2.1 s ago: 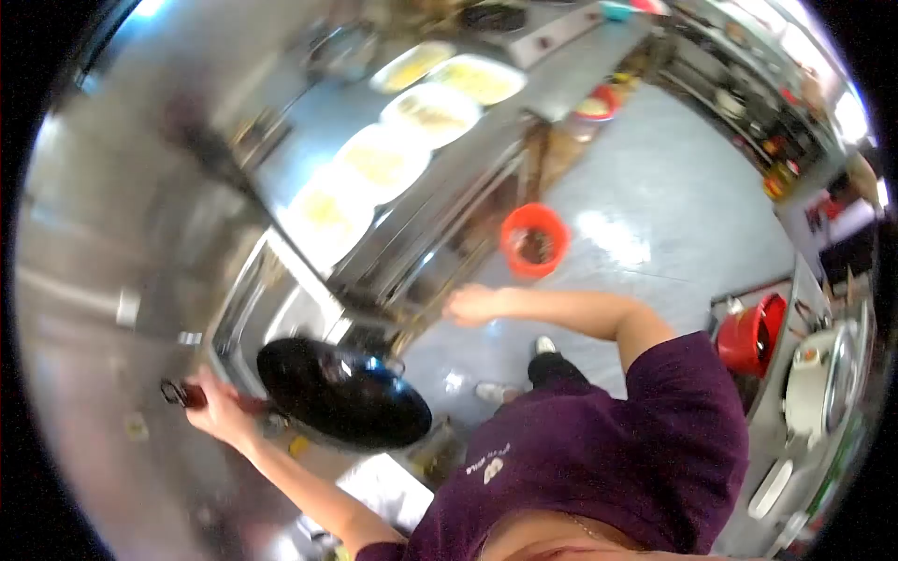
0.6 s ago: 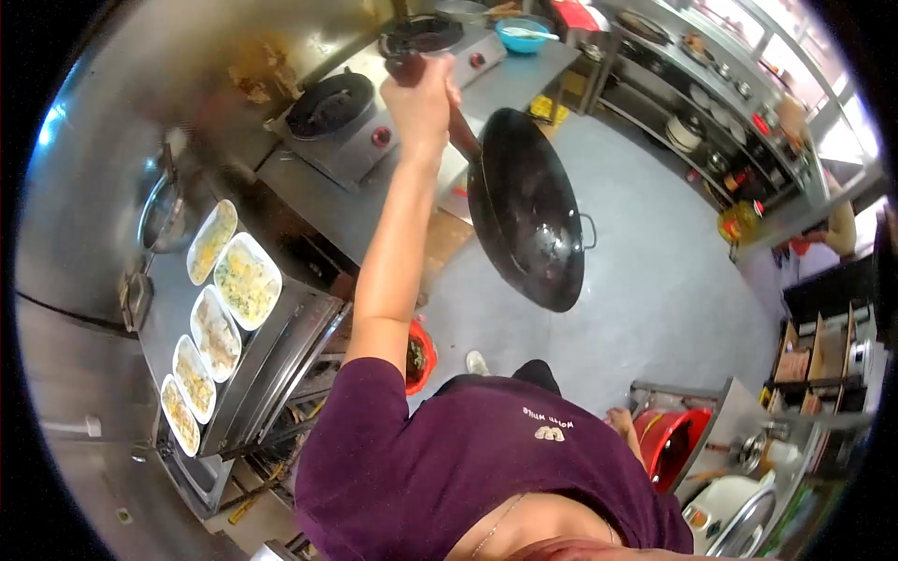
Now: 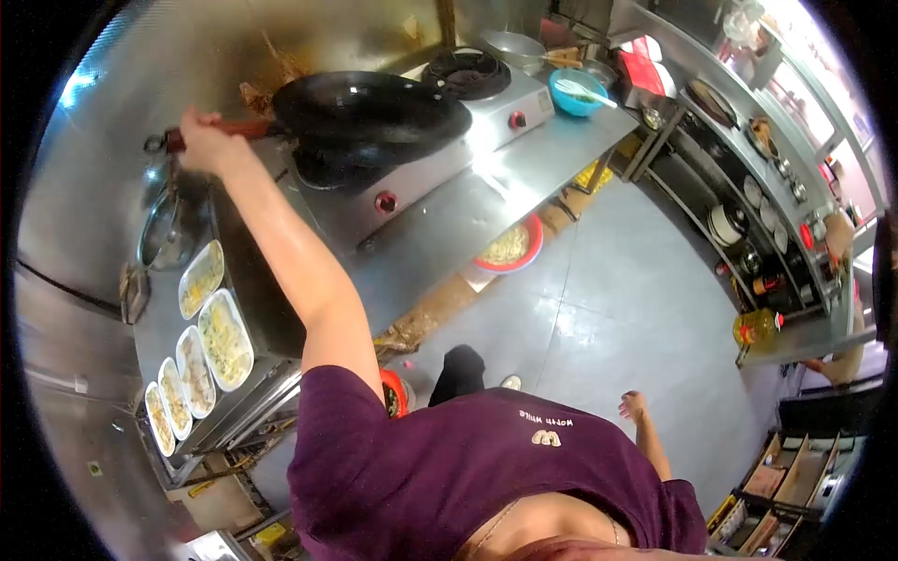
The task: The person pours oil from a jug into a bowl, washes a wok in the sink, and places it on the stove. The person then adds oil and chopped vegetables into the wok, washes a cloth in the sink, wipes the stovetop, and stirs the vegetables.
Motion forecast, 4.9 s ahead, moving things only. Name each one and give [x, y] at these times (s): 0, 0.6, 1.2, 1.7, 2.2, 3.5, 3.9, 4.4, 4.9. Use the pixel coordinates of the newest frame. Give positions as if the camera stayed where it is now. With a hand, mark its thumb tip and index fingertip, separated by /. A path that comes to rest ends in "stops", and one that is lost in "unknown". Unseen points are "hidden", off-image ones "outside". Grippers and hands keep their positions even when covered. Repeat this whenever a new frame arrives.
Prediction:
black wok with wooden handle: [370, 115] [327, 116] [338, 113] stops
white slotted spatula: [582, 93] [582, 93] [582, 93] [582, 93] [582, 93] [582, 93] [581, 89] [602, 60] [588, 75]
left hand: [192, 110]/[195, 119] [272, 193]/[278, 193] [391, 204]/[385, 215] [391, 198]/[388, 202] [376, 210]/[378, 208] [379, 199]/[389, 204] [405, 208]/[414, 210] [468, 192]/[468, 194] [585, 68]/[573, 53]
right hand: [624, 398]/[619, 399] [601, 299]/[602, 302] [625, 251]/[625, 256] [619, 272]/[616, 278] [605, 266]/[603, 271] [620, 113]/[622, 110] [601, 98]/[603, 91] [629, 72]/[626, 72] [625, 86]/[614, 97]

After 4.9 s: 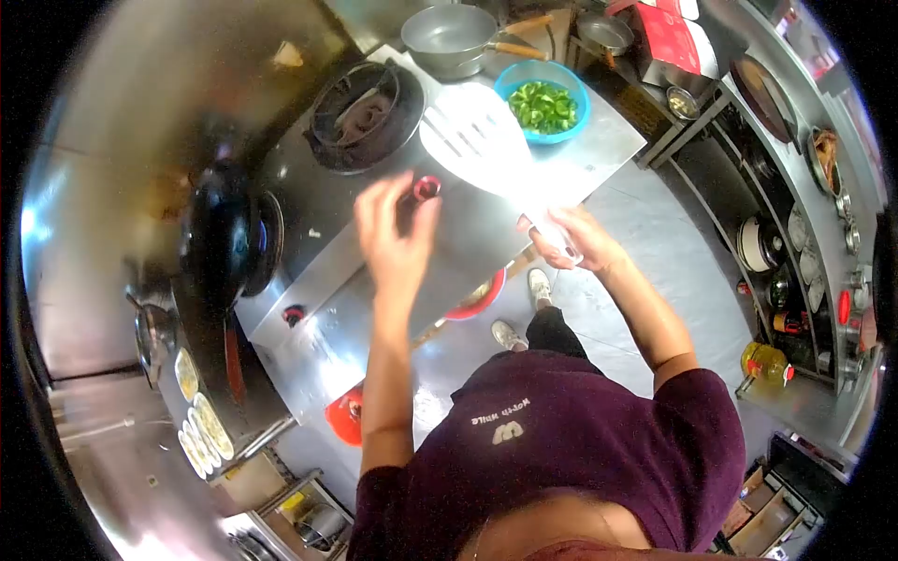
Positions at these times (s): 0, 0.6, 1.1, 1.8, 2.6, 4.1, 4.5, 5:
white slotted spatula: [491, 157] [526, 256] [489, 325] [413, 497] [526, 288] [860, 304] hidden hidden
left hand: [434, 204]/[403, 177] [504, 235]/[495, 199] [402, 328]/[403, 314] [372, 520]/[375, 502] [438, 423]/[437, 419] [703, 279]/[697, 277] [782, 236]/[777, 237] [782, 269]/[777, 272]
right hand: [552, 206]/[525, 228] [584, 291]/[566, 312] [548, 327]/[543, 349] [433, 490]/[445, 494] [574, 287]/[573, 296] [850, 325]/[850, 324] unknown

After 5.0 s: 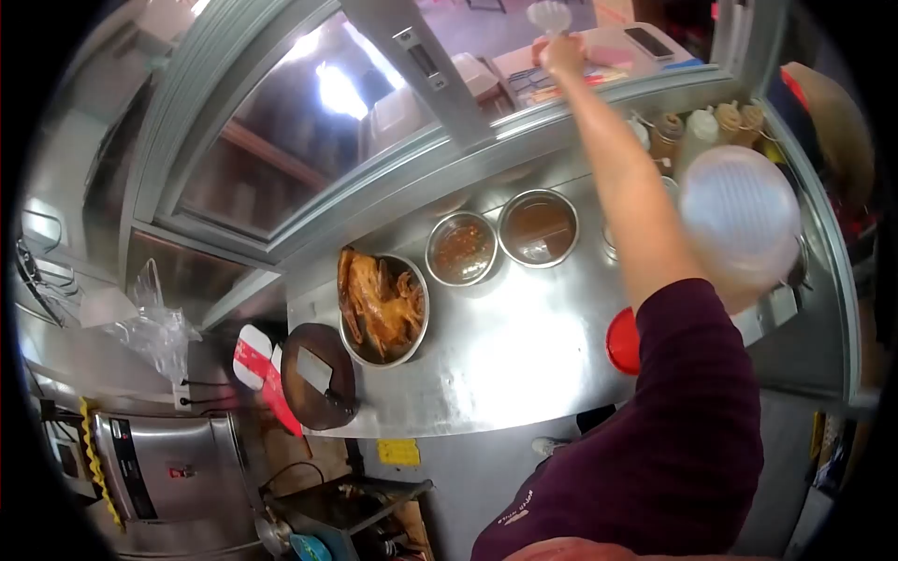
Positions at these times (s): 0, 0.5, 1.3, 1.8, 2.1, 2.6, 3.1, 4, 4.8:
white slotted spatula: [550, 21] [561, 47] hidden hidden hidden hidden hidden hidden hidden
left hand: [459, 514]/[463, 514] [456, 519]/[459, 519] outside outside outside outside outside [330, 460]/[333, 459] [315, 426]/[313, 424]
right hand: [545, 45]/[553, 41] [542, 49]/[545, 47] outside outside outside outside outside [379, 497]/[382, 490] [330, 417]/[330, 408]

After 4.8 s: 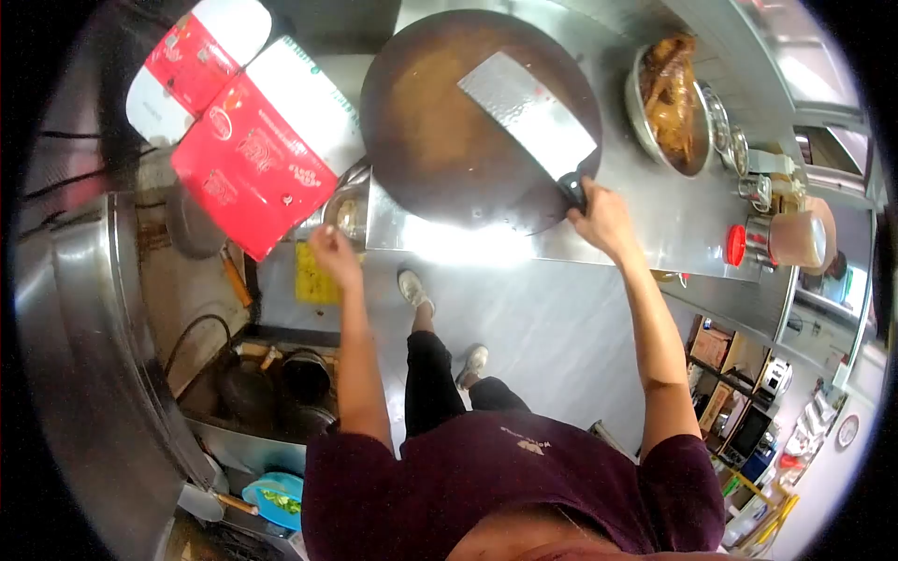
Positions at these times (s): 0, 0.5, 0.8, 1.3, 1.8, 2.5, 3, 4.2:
cleaver with black handle: [533, 119] [583, 175] [576, 244] [639, 249] [595, 180] [613, 551] hidden hidden
garlic clove: hidden [521, 209] [521, 209] [521, 209] [451, 342] [444, 504] outside outside
left hand: [340, 228]/[329, 224] [442, 248]/[434, 229] [417, 313]/[413, 296] [510, 191]/[513, 178] [448, 413]/[474, 391] [468, 552]/[467, 550] [399, 553]/[397, 547] outside
right hand: [581, 210]/[587, 192] [588, 288]/[596, 276] [586, 292]/[588, 265] [603, 309]/[596, 282] [588, 201]/[597, 172] [421, 555]/[408, 558] outside outside

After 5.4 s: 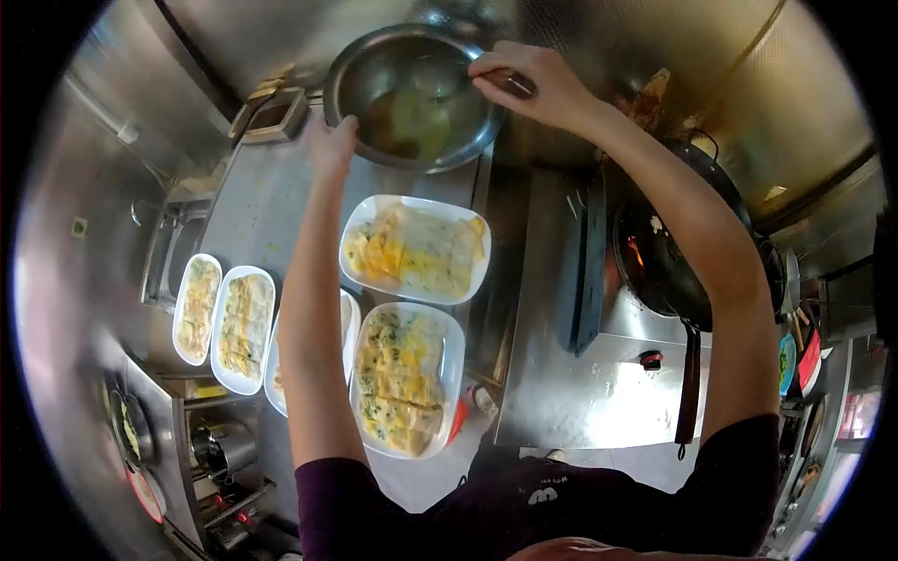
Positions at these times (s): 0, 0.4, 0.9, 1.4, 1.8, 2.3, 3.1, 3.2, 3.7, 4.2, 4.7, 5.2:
steel oil bowl: [414, 98] [430, 108] [452, 101] [530, 82] [584, 82] [540, 94] [479, 93] [480, 98] [536, 106] [550, 117] [565, 112] [507, 110]
steel ladle with wooden handle: [463, 77] [492, 96] [500, 120] [704, 139] [807, 271] [769, 268] [778, 284] [783, 268] [712, 186] [657, 193] [780, 213] [757, 260]
left hand: [350, 119]/[348, 118] [365, 107]/[360, 97] [391, 98]/[381, 95] [464, 81]/[453, 87] [552, 89]/[537, 89] [489, 132]/[473, 125] [428, 128]/[418, 131] [428, 133]/[421, 137] [476, 128]/[459, 119] [496, 122]/[478, 118] [527, 133]/[508, 125] [461, 147]/[449, 141]
right hand: [484, 82]/[479, 71] [525, 125]/[517, 114] [547, 78]/[549, 90] [800, 108]/[791, 119] [842, 267]/[838, 266] [775, 286]/[782, 280] [779, 322]/[786, 316] [810, 291]/[810, 284] [774, 214]/[765, 199] [742, 182]/[730, 181] [853, 249]/[844, 251] [792, 283]/[788, 279]

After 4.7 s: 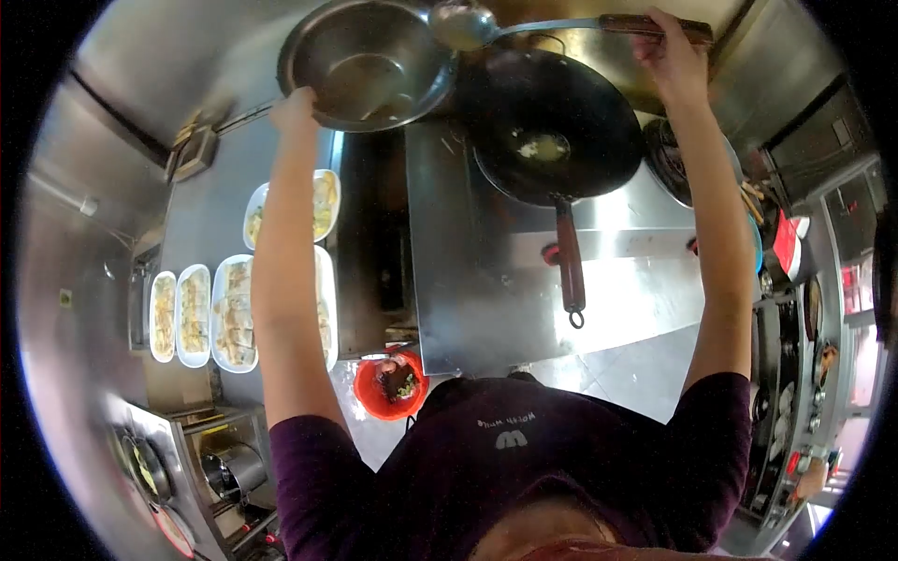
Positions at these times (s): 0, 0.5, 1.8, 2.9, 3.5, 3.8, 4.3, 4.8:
steel oil bowl: [368, 66] [333, 84] [261, 123] stops
steel ladle with wooden handle: [512, 27] [581, 98] hidden hidden [320, 109] [320, 109] [320, 109] hidden
blue plastic colander: [756, 244] [756, 244] [756, 244] [763, 239] [635, 75] [617, 56] [650, 54] [771, 224]
chopped green vegetables: [744, 244] [744, 244] [744, 244] [759, 245] [615, 79] [553, 122] [540, 144] [540, 144]
left hand: [314, 92]/[308, 93] [289, 121]/[285, 121] [230, 172]/[238, 162] [493, 448]/[489, 445] [479, 483]/[484, 480] [483, 479]/[487, 477] [485, 463]/[486, 460] [504, 436]/[503, 435]
right hand: [660, 15]/[651, 25] [641, 105]/[641, 107] [758, 277]/[755, 279] [785, 265]/[783, 260] [679, 89]/[687, 96] [650, 78]/[660, 81] [705, 77]/[705, 80] [785, 261]/[781, 257]

